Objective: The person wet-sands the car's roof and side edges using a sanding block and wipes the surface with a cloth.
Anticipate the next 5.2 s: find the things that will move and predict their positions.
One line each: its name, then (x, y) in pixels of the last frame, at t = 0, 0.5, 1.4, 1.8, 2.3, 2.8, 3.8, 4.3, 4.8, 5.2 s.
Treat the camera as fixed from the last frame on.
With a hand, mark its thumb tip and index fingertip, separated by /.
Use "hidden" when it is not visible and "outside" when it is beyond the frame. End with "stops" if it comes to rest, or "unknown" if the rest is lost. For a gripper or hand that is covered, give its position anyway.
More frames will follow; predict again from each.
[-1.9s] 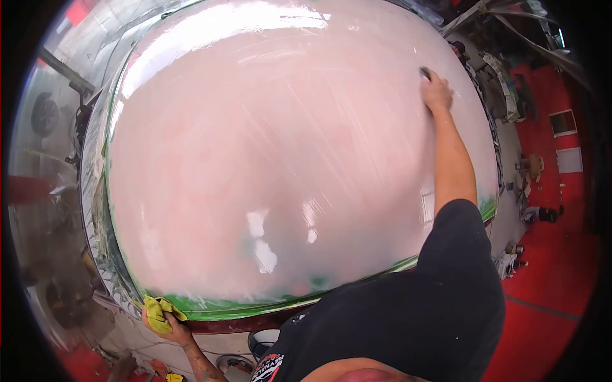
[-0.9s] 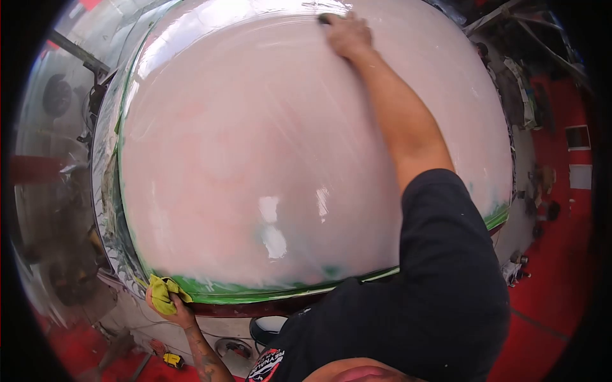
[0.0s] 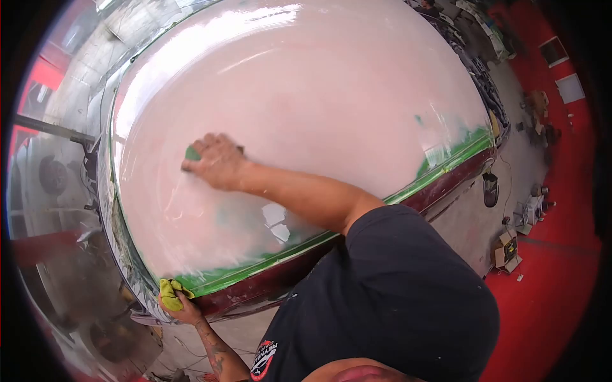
yellow-green cloth: (172, 293) (240, 270) (257, 259) (363, 210) (360, 211) (359, 212) (361, 211) (358, 213) (360, 211) (362, 209)
gray-green sanding block: (199, 153) (373, 110) (290, 213) (480, 111) (468, 103) (477, 97) (355, 56) (435, 35) (249, 111) (421, 32)
sandpaper sheet with tan backing: (239, 151) (359, 109) (330, 210) (478, 107) (465, 101) (474, 94) (362, 62) (434, 33) (257, 110) (419, 30)
left hand: (177, 291)/(161, 291) (249, 270)/(227, 265) (271, 257)/(249, 255) (365, 212)/(360, 202) (362, 213)/(354, 203) (362, 212)/(352, 203) (364, 216)/(355, 202) (363, 217)/(350, 204) (366, 217)/(354, 204) (367, 214)/(355, 202)
right hand: (205, 166)/(196, 161) (366, 127)/(364, 108) (298, 224)/(287, 215) (471, 114)/(474, 107) (466, 111)/(467, 101) (472, 101)/(475, 93) (344, 51)/(336, 47) (430, 35)/(430, 30) (234, 112)/(227, 107) (421, 36)/(418, 27)

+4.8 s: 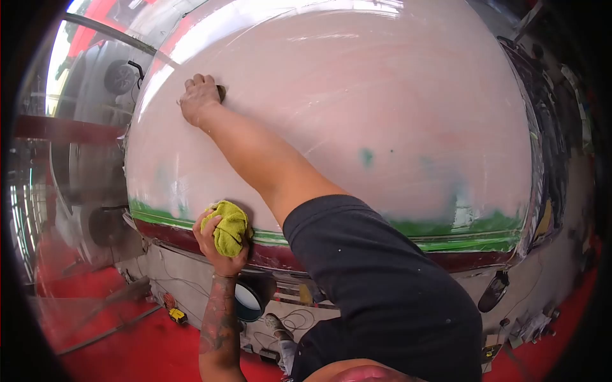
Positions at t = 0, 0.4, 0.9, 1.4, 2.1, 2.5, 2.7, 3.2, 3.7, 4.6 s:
yellow-green cloth: (229, 227) (229, 227) (227, 231) (224, 229) (173, 275) (144, 272) (152, 278) (144, 236) (149, 235) (149, 234)
gray-green sanding block: (212, 93) (478, 49) (188, 150) (507, 134) (193, 279) (128, 209) (119, 195) (291, 160) (250, 127) (333, 90)
sandpaper sheet with tan backing: (221, 93) (475, 45) (224, 146) (507, 127) (179, 273) (144, 263) (156, 270) (149, 231) (153, 233) (160, 229)
left hand: (241, 237)/(218, 216) (239, 235)/(215, 215) (242, 236)/(214, 220) (239, 237)/(211, 225) (181, 275)/(147, 257) (150, 268)/(135, 264) (158, 273)/(144, 268) (153, 234)/(133, 227) (156, 233)/(139, 225) (159, 231)/(142, 222)
right hand: (190, 93)/(195, 85) (476, 54)/(476, 42) (192, 150)/(185, 145) (496, 135)/(502, 122) (168, 263)/(176, 247) (124, 211)/(123, 198) (123, 202)/(122, 196) (287, 174)/(291, 146) (246, 136)/(246, 108) (322, 107)/(327, 82)

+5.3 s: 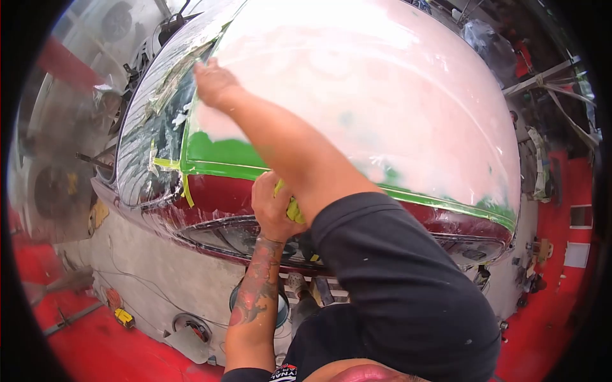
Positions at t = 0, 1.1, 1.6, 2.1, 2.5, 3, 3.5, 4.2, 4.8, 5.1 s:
yellow-green cloth: (292, 204) (296, 199) (295, 199) (294, 196) (292, 196) (296, 197) (298, 222) (362, 296) (372, 296) (367, 294)
gray-green sanding block: (203, 67) (373, 26) (292, 15) (484, 107) (290, 10) (222, 50) (305, 173) (479, 217) (477, 214) (471, 223)
sandpaper sheet with tan backing: hidden (330, 196) (328, 198) (332, 198) (331, 193) (324, 192) (333, 223) (370, 300) stops
left hand: (312, 199)/(293, 175) (315, 203)/(300, 177) (315, 205)/(299, 178) (320, 202)/(299, 177) (314, 204)/(300, 177) (310, 204)/(296, 177) (311, 225)/(299, 209) (359, 301)/(364, 289) (370, 300)/(377, 290) (365, 300)/(371, 290)
right hand: (209, 78)/(205, 70) (370, 32)/(371, 25) (291, 21)/(291, 20) (482, 104)/(487, 100) (299, 8)/outside (229, 52)/(223, 45) (323, 193)/(321, 171) (483, 224)/(483, 216) (484, 222)/(486, 210) (481, 231)/(487, 216)

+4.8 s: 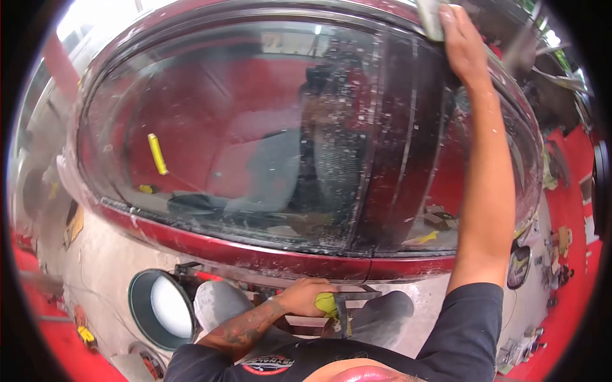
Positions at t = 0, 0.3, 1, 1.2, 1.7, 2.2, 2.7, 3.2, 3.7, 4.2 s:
yellow-green cloth: (326, 304) (315, 301) (267, 147) (300, 20) (303, 13) outside outside (131, 11) (112, 18) (114, 13)
gray-green sanding block: (431, 17) (424, 20) (473, 49) (515, 88) (516, 89) (515, 95) (451, 10) (422, 11) (441, 31) (443, 34)
sandpaper sheet with tan backing: (342, 313) (333, 312) (320, 185) (336, 72) (294, 21) (300, 43) outside (140, 6) (129, 15) (126, 9)
left hand: (323, 312)/(335, 292) (313, 312)/(324, 293) (301, 188)/(295, 126) (330, 52)/(319, 21) (303, 11)/(303, 0) (297, 17)/(299, 7) outside outside/(141, 9) (141, 14)/(134, 16) (142, 11)/(134, 15)
right hand: (445, 9)/(442, 10) (444, 9)/(445, 6) (494, 41)/(487, 38) (524, 84)/(519, 82) (527, 84)/(523, 91) (523, 101)/(522, 99) (462, 10)/(461, 24) (424, 3)/(439, 20) (440, 19)/(461, 38) (443, 20)/(464, 39)

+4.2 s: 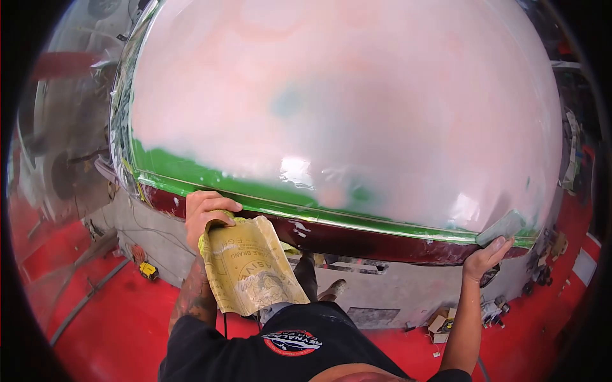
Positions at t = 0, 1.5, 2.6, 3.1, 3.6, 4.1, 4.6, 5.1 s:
yellow-green cloth: (203, 244) hidden (219, 243) (215, 242) (212, 238) (217, 244) stops
sandpaper sheet with tan backing: (249, 266) (249, 253) (266, 254) (262, 258) (261, 259) (263, 255) (267, 251) (267, 249)

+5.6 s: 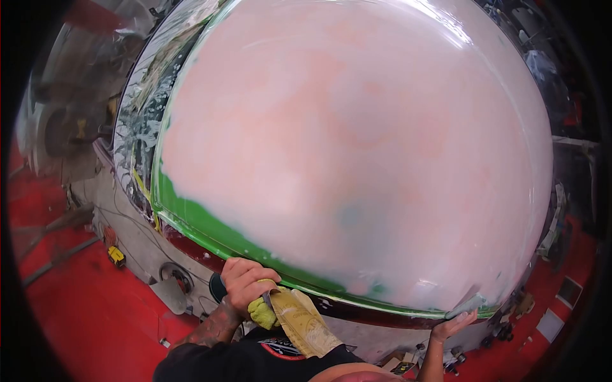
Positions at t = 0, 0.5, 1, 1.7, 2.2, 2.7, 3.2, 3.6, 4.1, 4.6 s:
yellow-green cloth: (262, 312) (259, 310) (255, 306) (245, 296) (274, 294) (291, 369) outside outside outside outside
gray-green sanding block: (465, 307) (464, 308) (461, 309) (462, 309) (465, 303) (468, 305) (378, 380) outside (418, 366) outside
sandpaper sheet with tan backing: (302, 323) (300, 322) (292, 313) (277, 304) (283, 269) (335, 347) outside outside (414, 368) outside
left hand: (279, 292)/(271, 287) (280, 292)/(271, 289) (282, 286)/(273, 285) (274, 281)/(266, 277) (267, 299)/(258, 258) (274, 377)/(278, 363) outside outside outside outside/(358, 380)
right hand: (464, 314)/(474, 306) (464, 315)/(471, 307) (461, 316)/(469, 307) (462, 314)/(468, 305) (464, 311)/(472, 305) (469, 311)/(472, 305) outside/(376, 376) outside/(385, 381) (412, 372)/(411, 366) outside

